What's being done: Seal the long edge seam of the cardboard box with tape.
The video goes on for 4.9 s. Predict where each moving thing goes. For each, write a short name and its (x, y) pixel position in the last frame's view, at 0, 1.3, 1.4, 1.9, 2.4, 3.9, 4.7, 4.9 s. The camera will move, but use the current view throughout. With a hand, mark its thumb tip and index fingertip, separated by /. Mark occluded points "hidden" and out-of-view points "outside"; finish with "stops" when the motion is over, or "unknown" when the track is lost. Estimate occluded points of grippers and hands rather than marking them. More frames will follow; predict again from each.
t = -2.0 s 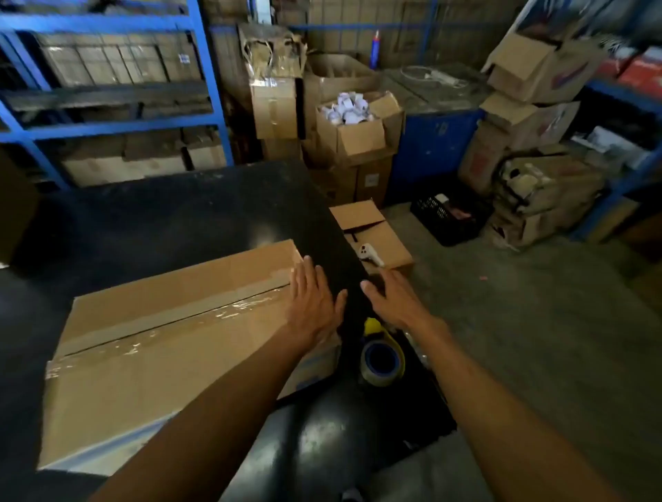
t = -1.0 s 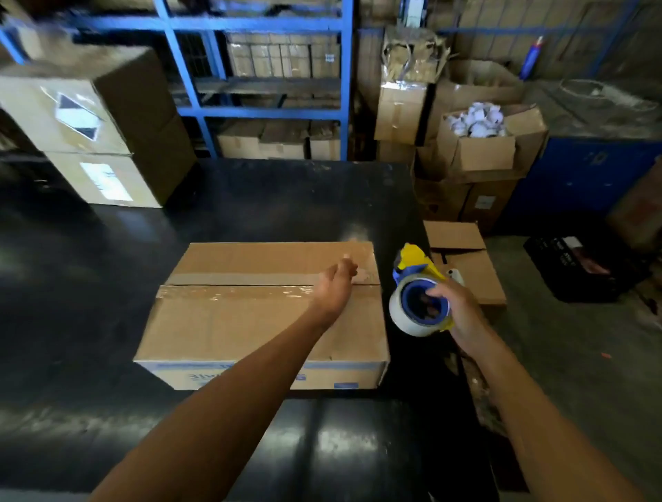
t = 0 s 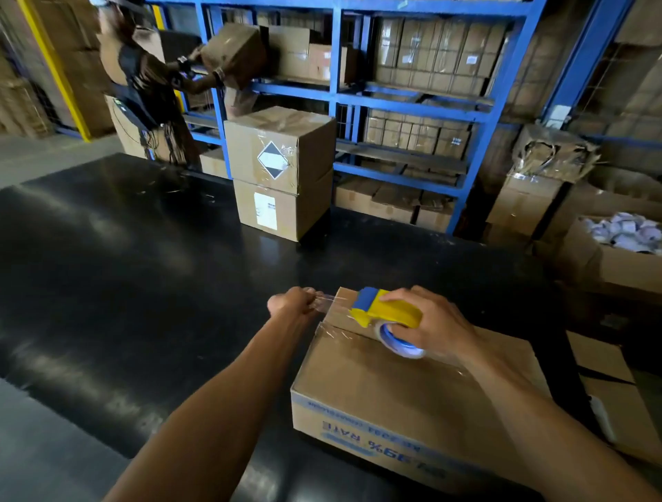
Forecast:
yellow and blue tape dispenser: (389, 319) (378, 330) (377, 332) (457, 356) (463, 359) (645, 419) (648, 406) (657, 391)
left hand: (314, 301)/(317, 296) (335, 307)/(321, 311) (335, 306)/(322, 319) (339, 304)/(326, 321) (413, 358)/(395, 330) (518, 425)/(476, 359) (550, 399)/(495, 360) (559, 425)/(507, 372)
right hand: (390, 330)/(382, 298) (377, 339)/(367, 320) (373, 341)/(364, 322) (447, 361)/(434, 341) (447, 363)/(434, 344) (623, 428)/(592, 400) (617, 392)/(609, 374) (625, 359)/(615, 348)

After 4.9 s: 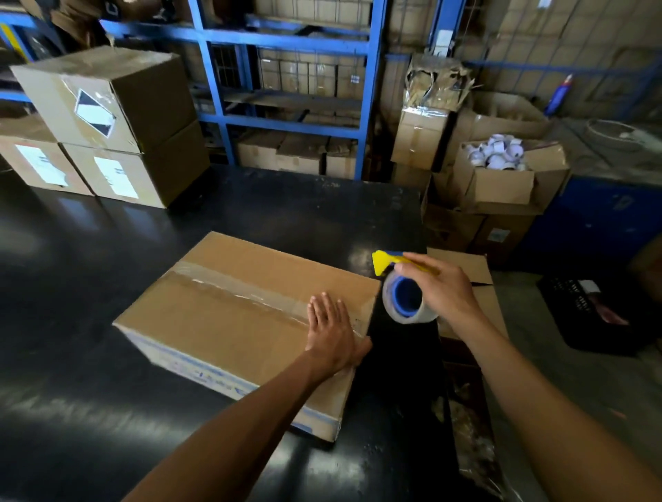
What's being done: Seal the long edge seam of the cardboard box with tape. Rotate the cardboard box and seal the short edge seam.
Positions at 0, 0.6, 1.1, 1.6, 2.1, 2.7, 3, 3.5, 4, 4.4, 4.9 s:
brown cardboard box with blue print: (253, 323) (311, 318) stops
yellow and blue tape dispenser: (405, 287) (345, 326) (311, 397) (263, 408) (288, 416) (274, 409) (277, 408) (279, 406) (322, 413) (327, 406) (333, 410)
left hand: (371, 334)/(337, 298) (318, 414)/(331, 364) (259, 333)/(291, 381) (245, 374)/(253, 386) (203, 377)/(205, 393) (203, 383)/(211, 384) (203, 383)/(210, 387) (227, 400)/(248, 364) (228, 396)/(247, 361) (268, 402)/(280, 355) (284, 399)/(299, 358)
right hand: (398, 264)/(402, 256) (337, 304)/(347, 289) (304, 421)/(309, 372) (259, 435)/(261, 382) (287, 445)/(278, 391) (268, 442)/(268, 406) (269, 438)/(271, 397) (274, 438)/(270, 395) (317, 447)/(311, 402) (324, 433)/(311, 394) (328, 450)/(321, 404)

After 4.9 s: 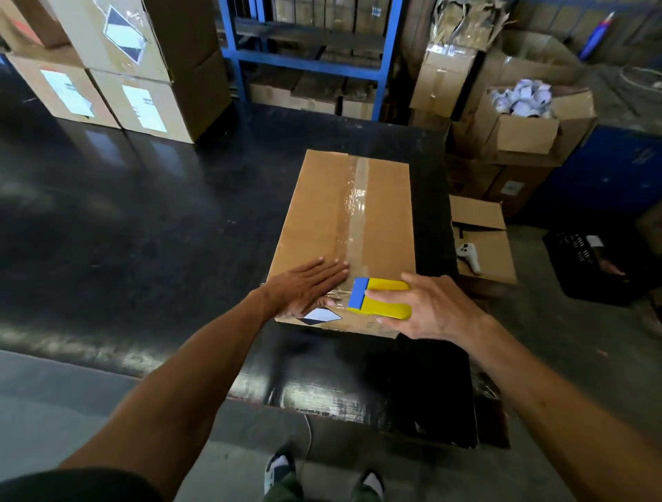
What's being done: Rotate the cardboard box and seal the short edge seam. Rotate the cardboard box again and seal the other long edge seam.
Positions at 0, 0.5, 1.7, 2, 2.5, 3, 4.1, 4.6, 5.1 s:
brown cardboard box with blue print: (346, 240) (346, 240) (346, 240) (346, 240) (336, 239) (313, 237) (290, 240) (287, 237) (321, 238)
yellow and blue tape dispenser: (381, 298) (448, 310) (441, 323) (450, 302) (452, 269) (384, 241) (402, 250) (413, 258) (384, 253)
left hand: (331, 298)/(342, 268) (351, 298)/(359, 267) (380, 312)/(384, 272) (423, 304)/(409, 282) (400, 290)/(364, 255) (340, 294)/(309, 242) (272, 282)/(307, 230) (386, 287)/(342, 240) (342, 302)/(340, 244)
right hand: (379, 324)/(368, 296) (456, 341)/(436, 308) (444, 352)/(433, 326) (450, 330)/(443, 303) (441, 281)/(446, 259) (372, 244)/(384, 220) (392, 241)/(408, 226) (403, 249)/(419, 233) (374, 246)/(387, 229)

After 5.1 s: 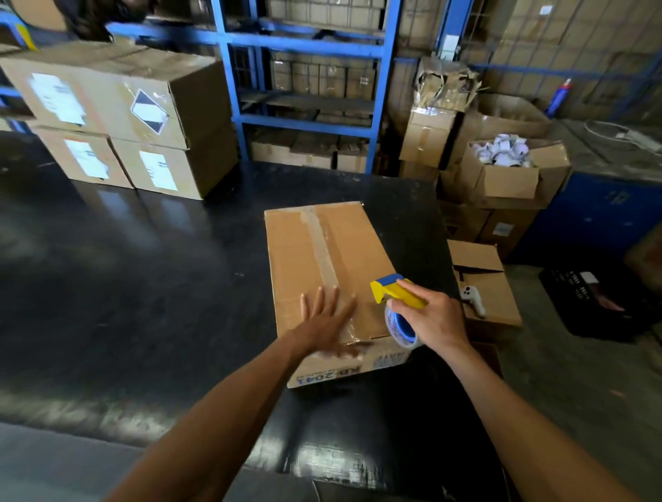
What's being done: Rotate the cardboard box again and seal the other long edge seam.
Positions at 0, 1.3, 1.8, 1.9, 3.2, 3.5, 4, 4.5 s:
brown cardboard box with blue print: (333, 290) (355, 286) stops
yellow and blue tape dispenser: (399, 305) (393, 309) (363, 321) (367, 321) (384, 336) (383, 337) (380, 337) (406, 343)
left hand: (358, 356)/(352, 296) (339, 264)/(361, 295) (332, 309)/(330, 308) (313, 305)/(312, 303) (286, 330)/(253, 305) (295, 333)/(293, 307) (292, 340)/(296, 315) (292, 340)/(297, 315)
right hand: (390, 299)/(399, 281) (388, 330)/(390, 295) (360, 344)/(354, 305) (367, 343)/(360, 304) (392, 365)/(375, 336) (387, 358)/(372, 333) (383, 361)/(371, 337) (412, 366)/(398, 341)

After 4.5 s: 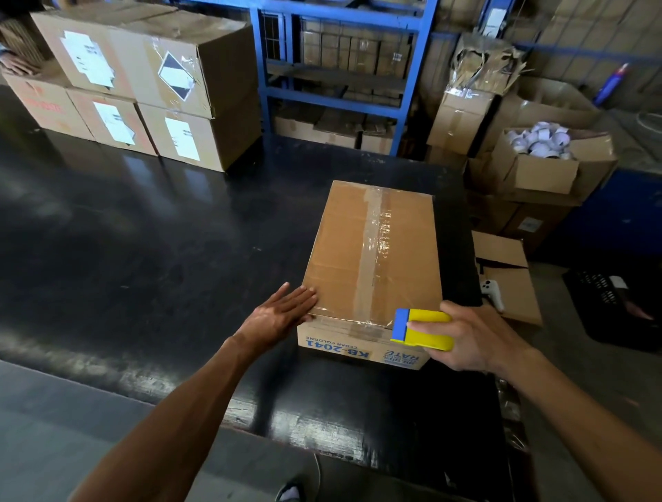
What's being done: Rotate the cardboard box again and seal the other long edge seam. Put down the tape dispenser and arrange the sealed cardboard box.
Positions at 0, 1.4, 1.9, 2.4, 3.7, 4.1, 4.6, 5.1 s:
brown cardboard box with blue print: (372, 269) (372, 269) (372, 269) (372, 269) (372, 269) (372, 269) (344, 253) (356, 268)
yellow and blue tape dispenser: (423, 329) (476, 340) (492, 347) (479, 355) (466, 382) (460, 378) stops
left hand: (306, 317)/(313, 293) (382, 331)/(388, 295) (407, 333)/(414, 302) (410, 336)/(415, 304) (451, 324)/(417, 285) (436, 323)/(404, 283) (379, 324)/(341, 278) (344, 329)/(321, 268)
right hand: (427, 353)/(414, 327) (471, 362)/(452, 333) (485, 371)/(466, 336) (473, 388)/(460, 358) (468, 373)/(465, 374) (445, 286)/(455, 270) (384, 280)/(393, 261) (378, 287)/(394, 268)

